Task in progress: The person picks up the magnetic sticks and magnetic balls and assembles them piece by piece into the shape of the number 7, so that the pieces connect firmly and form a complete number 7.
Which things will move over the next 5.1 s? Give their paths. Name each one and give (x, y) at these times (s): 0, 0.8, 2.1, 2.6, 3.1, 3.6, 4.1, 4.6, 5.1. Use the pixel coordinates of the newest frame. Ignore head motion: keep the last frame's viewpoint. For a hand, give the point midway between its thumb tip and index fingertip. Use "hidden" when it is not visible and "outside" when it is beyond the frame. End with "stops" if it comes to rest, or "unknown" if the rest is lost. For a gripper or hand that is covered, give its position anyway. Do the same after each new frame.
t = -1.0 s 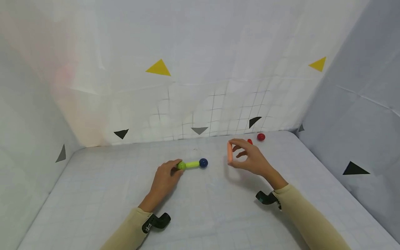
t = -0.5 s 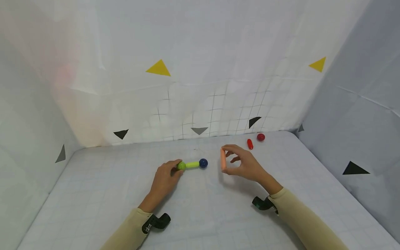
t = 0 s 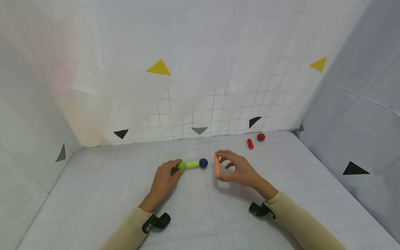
long peach magnetic stick: (217, 167) (209, 177) (207, 178) stops
left hand: (187, 166) (186, 166) (186, 166) (186, 166) (187, 166) (186, 167) (185, 164) (207, 178) (208, 177)
right hand: (220, 166) (212, 178) (210, 178) stops

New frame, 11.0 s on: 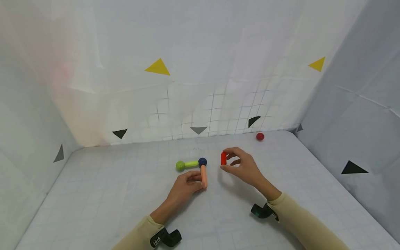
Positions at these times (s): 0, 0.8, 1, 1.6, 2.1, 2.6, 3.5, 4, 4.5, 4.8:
short red magnetic stick: (224, 158) (217, 174) (214, 178) (210, 186) (208, 190) (207, 193) stops
right hand: (226, 159) (219, 175) (217, 178) (212, 187) (210, 191) (209, 194) stops

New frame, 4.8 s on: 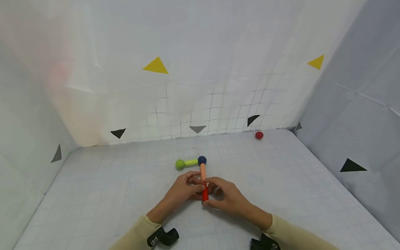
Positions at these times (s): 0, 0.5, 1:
right hand: (207, 193) (208, 192) (213, 184)

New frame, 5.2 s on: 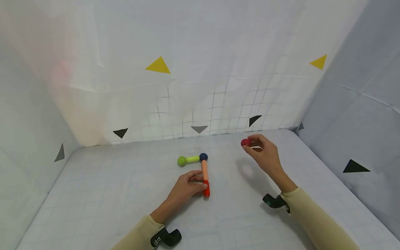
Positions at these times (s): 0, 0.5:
red magnetic ball: (246, 143) (236, 153)
right hand: (250, 143) (240, 153)

